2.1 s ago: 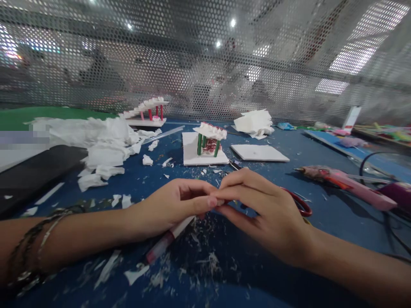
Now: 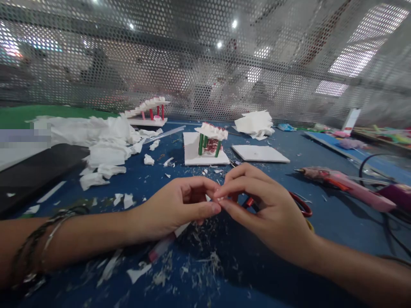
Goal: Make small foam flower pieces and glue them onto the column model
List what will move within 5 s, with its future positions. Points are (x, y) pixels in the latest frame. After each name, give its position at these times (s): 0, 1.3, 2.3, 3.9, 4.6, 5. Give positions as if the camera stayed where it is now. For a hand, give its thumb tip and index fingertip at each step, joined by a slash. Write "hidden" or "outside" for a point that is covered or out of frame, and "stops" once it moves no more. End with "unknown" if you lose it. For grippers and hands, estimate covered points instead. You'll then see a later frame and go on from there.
small white foam flower piece: (217, 199) (215, 197) (216, 182) (214, 174) (207, 174) (188, 176)
red and yellow handled scissors: (295, 204) (295, 204) (291, 190) (252, 207) (267, 186) (269, 197)
left hand: (223, 208)/(224, 202) (220, 205)/(215, 200) (216, 189)/(215, 188) (211, 181)/(210, 180) (208, 177)/(208, 181) (193, 175)/(193, 179)
right hand: (222, 200)/(216, 200) (222, 200)/(222, 201) (278, 196)/(282, 200) (239, 214)/(257, 213) (253, 188)/(278, 202) (272, 199)/(295, 210)

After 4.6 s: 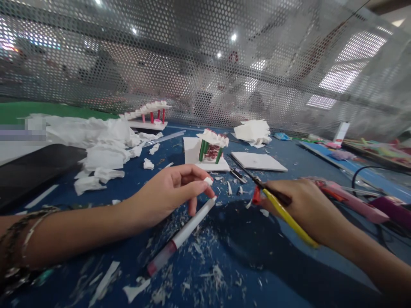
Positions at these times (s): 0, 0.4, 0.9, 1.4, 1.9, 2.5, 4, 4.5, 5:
small white foam flower piece: (209, 181) (189, 183) (195, 179) (200, 176) (206, 190) stops
red and yellow handled scissors: (268, 196) (268, 206) (280, 202) stops
white marker pen with pink cap: (183, 235) (183, 235) (180, 237) (291, 225) (274, 225) (270, 225) (274, 228) (270, 230) (272, 231)
left hand: (210, 185)/(210, 188) (194, 182)/(195, 186) (199, 174)/(203, 186) (199, 172)/(204, 180) (208, 181)/(208, 197) (209, 183)/(210, 198) (210, 183)/(216, 191) (208, 181)/(210, 189) (208, 182)/(209, 191)
right hand: (254, 197)/(278, 212) (272, 208)/(294, 220) (213, 213)/(205, 215) (244, 192)/(238, 198) (259, 229)/(239, 210) (256, 226)/(233, 214) (252, 227)/(232, 213) (250, 229)/(229, 212) (247, 230)/(227, 211)

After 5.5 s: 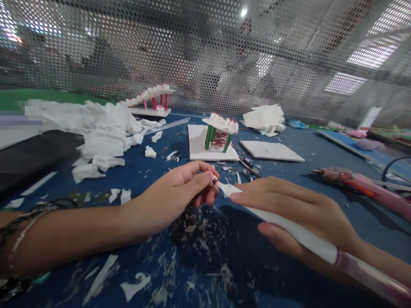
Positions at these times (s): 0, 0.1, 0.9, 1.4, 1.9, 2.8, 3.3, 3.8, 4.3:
white marker pen with pink cap: (308, 240) (312, 240) (316, 241) (316, 246) (308, 250) (308, 251) (318, 252) (309, 251) (315, 255)
left hand: (215, 172)/(217, 183) (216, 172)/(217, 183) (217, 175)/(217, 186) (215, 173)/(216, 185) (215, 172)/(212, 188) stops
right hand: (263, 227)/(237, 205) (262, 223)/(238, 204) (266, 220)/(240, 206) (267, 226)/(241, 209) (256, 232)/(233, 208) (261, 220)/(236, 210) (264, 219)/(237, 212) (264, 219)/(237, 215) (266, 226)/(237, 218)

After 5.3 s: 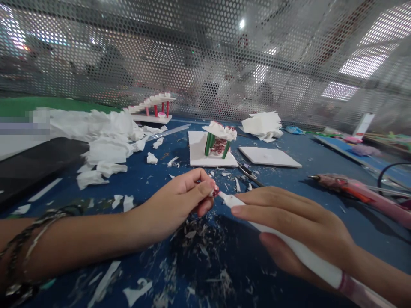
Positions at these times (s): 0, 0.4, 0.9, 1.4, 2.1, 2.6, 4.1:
small white foam flower piece: (215, 190) (214, 189) (215, 191) (215, 189) (215, 192) (206, 182) hidden
white marker pen with pink cap: (307, 256) (302, 257) (306, 260) (310, 261) (309, 259) (301, 226) (244, 228)
left hand: (218, 180)/(213, 196) (217, 180)/(212, 196) (217, 179)/(212, 196) (217, 179)/(212, 196) (219, 181)/(212, 198) (209, 174)/(202, 189) (187, 152)/(183, 153)
right hand: (260, 230)/(235, 221) (258, 232)/(233, 222) (261, 236)/(236, 225) (261, 232)/(236, 224) (262, 229)/(237, 222) (257, 202)/(244, 202) unknown

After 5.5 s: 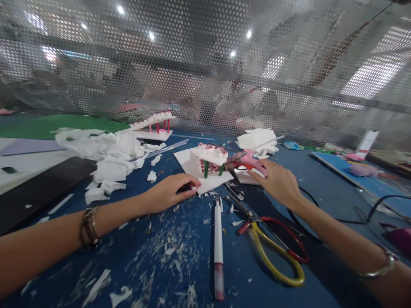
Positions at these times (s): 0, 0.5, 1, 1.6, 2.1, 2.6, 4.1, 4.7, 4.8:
small white foam flower piece: (195, 189) (194, 189) (194, 189) (194, 186) (199, 186) (206, 185) hidden hidden hidden
pink hot glue gun: (248, 163) (248, 164) (248, 163) (249, 163) (301, 174) hidden (338, 214) stops
left hand: (196, 192)/(200, 189) (196, 192)/(200, 189) (196, 191)/(199, 188) (196, 188)/(197, 188) (195, 179)/(197, 180) (209, 191)/(206, 188) (212, 171)/(215, 147) (212, 172)/(217, 152) (212, 172)/(218, 152)
right hand: (251, 171)/(256, 168) (254, 171)/(257, 169) (254, 171)/(258, 171) (254, 172)/(260, 171) (303, 187)/(316, 192) unknown

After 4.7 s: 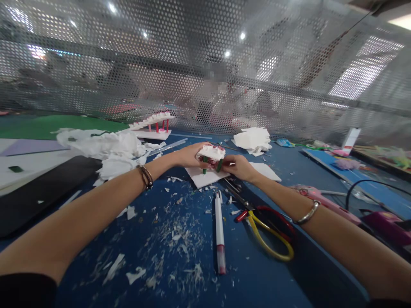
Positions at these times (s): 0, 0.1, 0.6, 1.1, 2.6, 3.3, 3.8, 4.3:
foam model with green columns: (209, 163) (209, 163) (210, 163) (210, 163) (221, 144) (215, 145) (213, 145) (210, 145)
left hand: (211, 168)/(215, 149) (211, 168)/(216, 149) (211, 169)/(216, 150) (211, 169)/(216, 149) (219, 152)/(247, 113) (218, 147)/(240, 111) (215, 147)/(236, 115) (212, 143)/(230, 113)
right hand: (222, 168)/(217, 168) (222, 168)/(217, 169) (223, 169)/(218, 169) (223, 168)/(218, 171) (250, 150)/(251, 152) (227, 151)/(223, 157) (231, 144)/(220, 154) (228, 146)/(222, 160)

